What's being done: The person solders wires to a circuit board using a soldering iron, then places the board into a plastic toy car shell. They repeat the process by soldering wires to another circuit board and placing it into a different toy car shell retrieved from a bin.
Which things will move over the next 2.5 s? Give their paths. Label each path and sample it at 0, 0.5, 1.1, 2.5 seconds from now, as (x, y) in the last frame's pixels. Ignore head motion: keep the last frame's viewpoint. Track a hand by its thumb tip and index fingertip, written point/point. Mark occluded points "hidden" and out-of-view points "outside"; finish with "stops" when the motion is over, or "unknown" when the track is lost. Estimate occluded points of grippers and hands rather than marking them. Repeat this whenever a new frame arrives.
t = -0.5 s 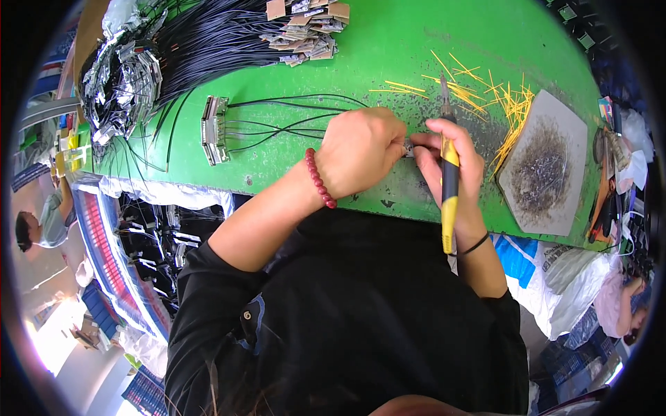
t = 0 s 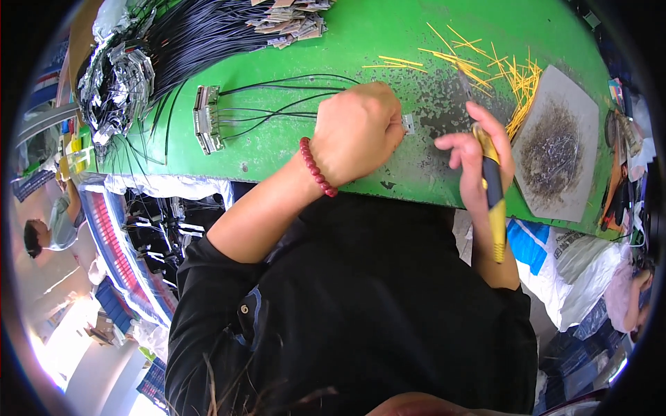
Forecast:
right hand: (463, 136)/(464, 107) (475, 169)/(479, 159) (464, 170)/(469, 159) (470, 170)/(473, 157)

